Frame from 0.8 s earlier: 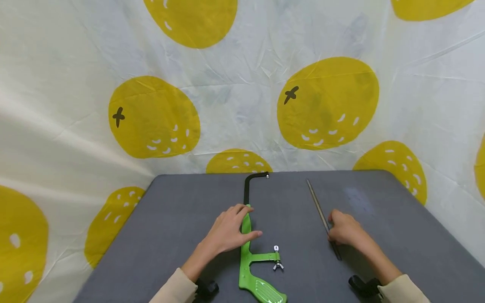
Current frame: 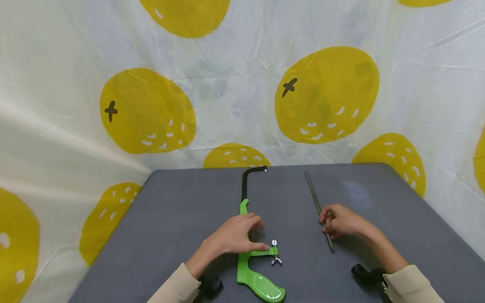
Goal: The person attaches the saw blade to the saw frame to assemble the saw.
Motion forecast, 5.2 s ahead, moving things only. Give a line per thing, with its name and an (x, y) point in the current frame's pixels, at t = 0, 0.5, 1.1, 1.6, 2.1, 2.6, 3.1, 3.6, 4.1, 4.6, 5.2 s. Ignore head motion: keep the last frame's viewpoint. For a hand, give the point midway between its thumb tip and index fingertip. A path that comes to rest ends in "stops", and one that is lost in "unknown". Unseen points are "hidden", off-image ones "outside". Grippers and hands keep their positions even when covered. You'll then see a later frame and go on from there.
thin metal saw blade: (318, 210) (316, 208) (311, 205) (298, 195) (284, 194) (278, 200) (277, 203) stops
left hand: (271, 242) (270, 258) (270, 257) stops
right hand: (328, 228) (323, 224) (318, 221) (305, 203) (293, 202) (287, 208) (285, 211) (285, 213) (286, 212) (286, 212) (282, 214)

